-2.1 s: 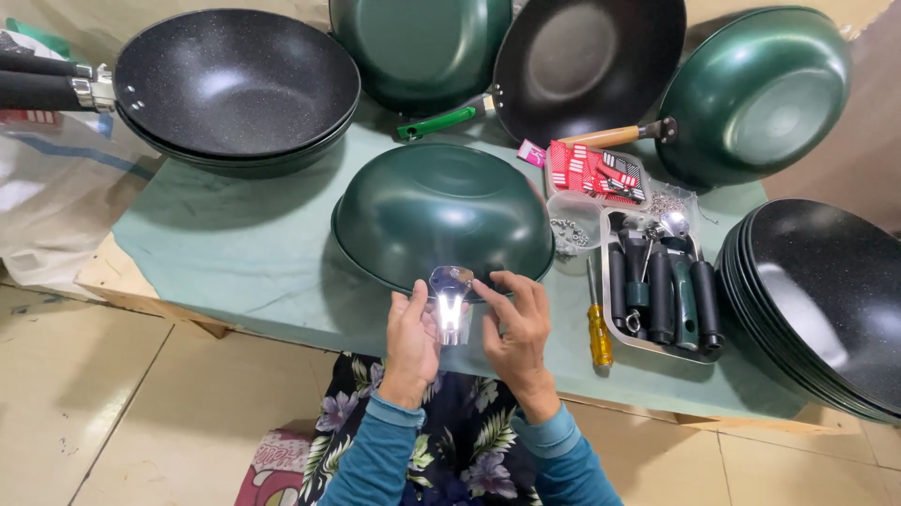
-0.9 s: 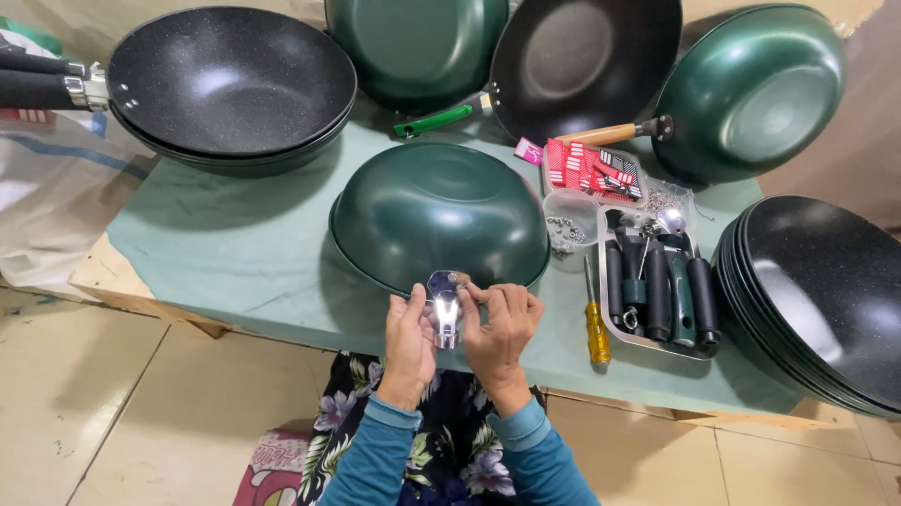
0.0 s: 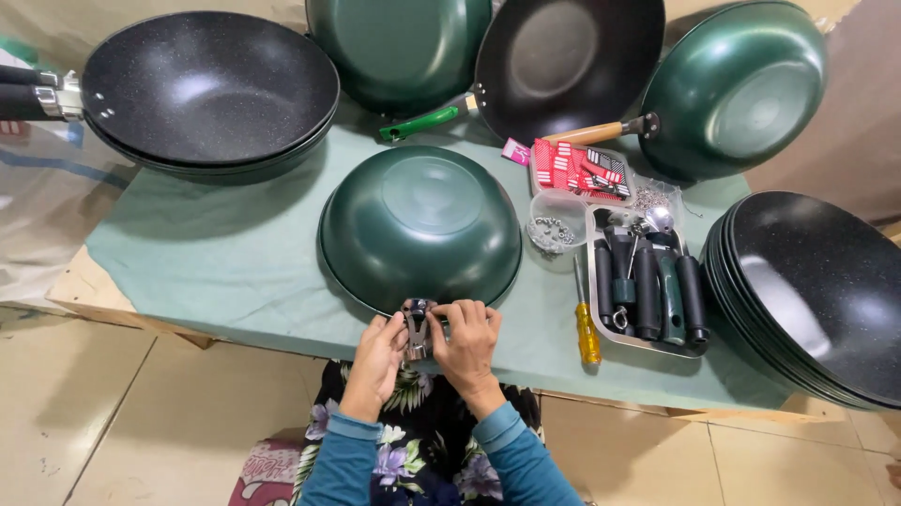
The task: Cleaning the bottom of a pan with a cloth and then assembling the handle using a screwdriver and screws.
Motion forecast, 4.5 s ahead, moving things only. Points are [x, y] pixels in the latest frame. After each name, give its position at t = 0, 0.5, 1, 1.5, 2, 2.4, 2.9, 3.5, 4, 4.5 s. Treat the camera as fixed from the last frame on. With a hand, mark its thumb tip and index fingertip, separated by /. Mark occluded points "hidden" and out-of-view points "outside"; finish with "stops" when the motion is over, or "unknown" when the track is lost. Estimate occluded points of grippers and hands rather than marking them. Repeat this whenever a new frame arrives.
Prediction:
left hand: [400, 314]/[396, 317] [382, 327]/[373, 311] [509, 239]/[521, 233] [542, 223]/[538, 221] [536, 224]/[529, 223] [542, 227]/[529, 224] [542, 226]/[529, 221] [543, 219]/[523, 225] [538, 224]/[524, 224] [534, 225]/[527, 224]
right hand: [426, 311]/[434, 314] [432, 315]/[436, 310] [560, 236]/[558, 230] [557, 238]/[553, 226] [549, 241]/[544, 234] [544, 237]/[541, 232] [544, 240]/[540, 238] [542, 244]/[540, 237] [542, 240]/[539, 237] [542, 235]/[538, 233]

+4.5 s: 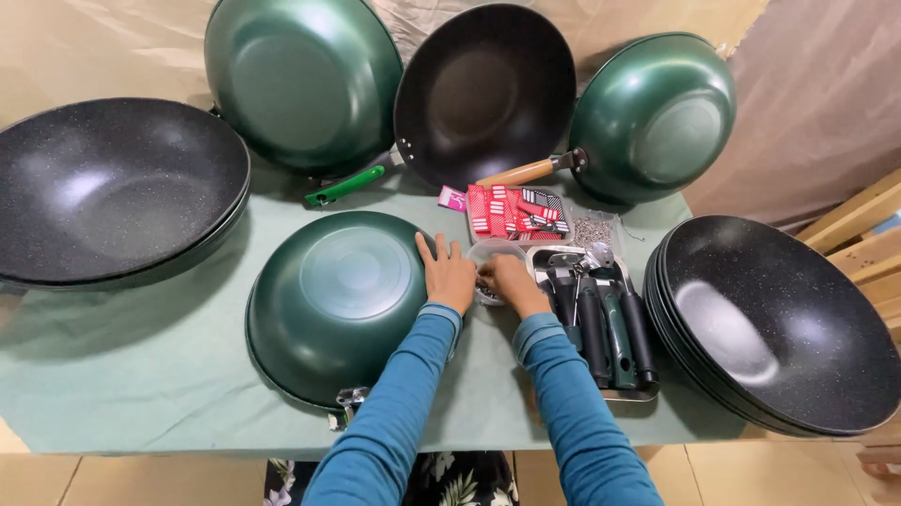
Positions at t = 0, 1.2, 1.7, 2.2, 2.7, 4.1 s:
small metal screw: hidden [485, 255] [448, 332] [410, 379] [416, 388] hidden
left hand: [470, 272]/[463, 270] [474, 265]/[474, 261] [446, 339]/[448, 330] [421, 407]/[420, 399] [313, 418]/[308, 417] [346, 401]/[318, 403]
right hand: [482, 277]/[479, 274] [489, 261]/[495, 258] [459, 337]/[453, 331] [424, 377]/[421, 359] [421, 389]/[417, 372] [385, 387]/[378, 368]

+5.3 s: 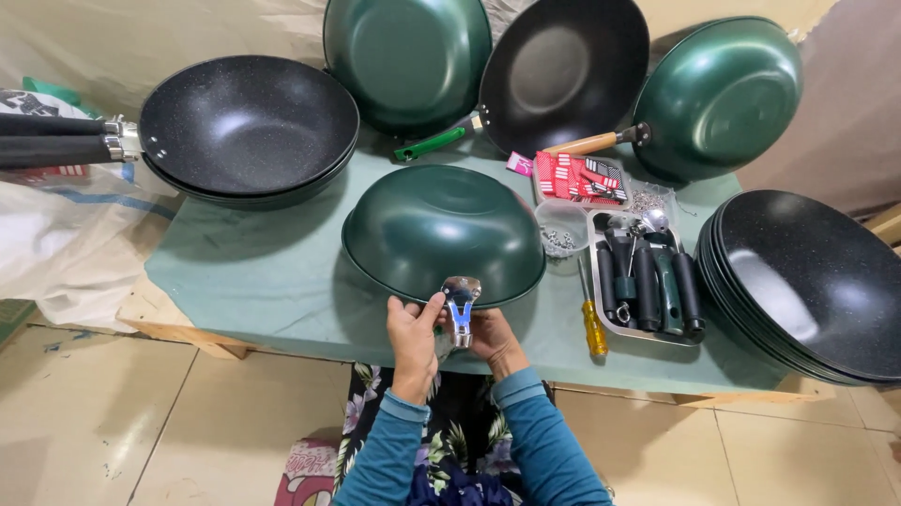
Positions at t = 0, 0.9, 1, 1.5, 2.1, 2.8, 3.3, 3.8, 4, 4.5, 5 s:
right hand: [468, 304]/[457, 299] [548, 316]/[557, 293] [558, 310]/[567, 291] [476, 296]/[475, 280] [462, 290]/[449, 274] [452, 280]/[421, 274] [444, 279]/[436, 283] [439, 288]/[434, 284] [440, 290]/[438, 285] [445, 288]/[444, 285] [447, 298]/[441, 285]

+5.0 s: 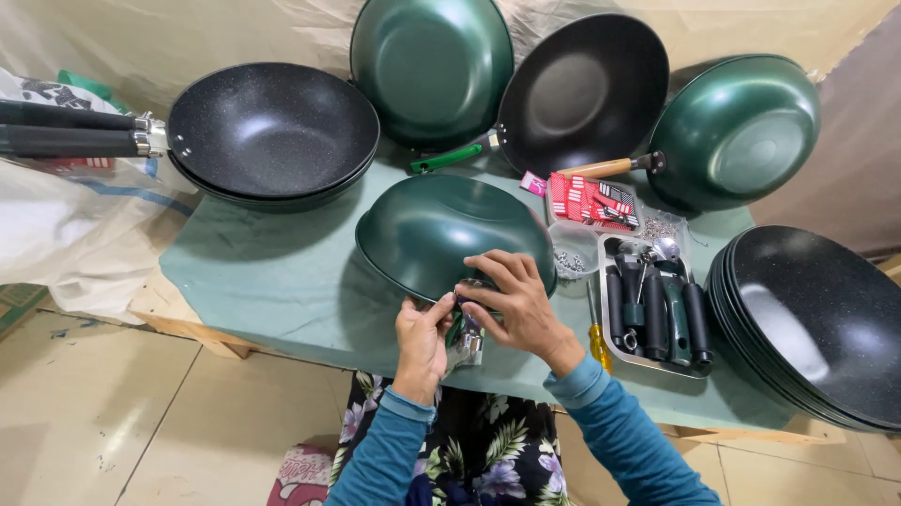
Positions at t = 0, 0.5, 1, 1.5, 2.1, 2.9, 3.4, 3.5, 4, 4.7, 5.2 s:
green wok with metal handle bracket: [456, 243] [456, 243] [456, 243] [456, 245] [451, 252] [440, 263] [439, 261] [438, 261] [441, 260] [460, 283] [465, 272]
green and white patterned cloth: [462, 354] [462, 354] [462, 354] [462, 354] [462, 354] [462, 354] [479, 354] [497, 351] [560, 315] [563, 343] [563, 343]
left hand: [454, 293]/[431, 292] [452, 293]/[428, 292] [452, 293]/[429, 292] [452, 295]/[430, 292] [442, 310]/[422, 307] [414, 328]/[395, 319] [402, 318]/[389, 314] [399, 315]/[387, 311] [403, 312]/[391, 308] [346, 323]/[356, 308] [312, 308]/[302, 288]
right hand: [463, 303]/[457, 291] [473, 303]/[473, 302] [465, 299]/[458, 288] [451, 293]/[457, 294] [450, 304]/[452, 299] [457, 348]/[481, 347] [480, 337]/[491, 343] [506, 338]/[514, 340] [556, 328]/[585, 306] [577, 285]/[578, 264] [578, 236]/[588, 231]

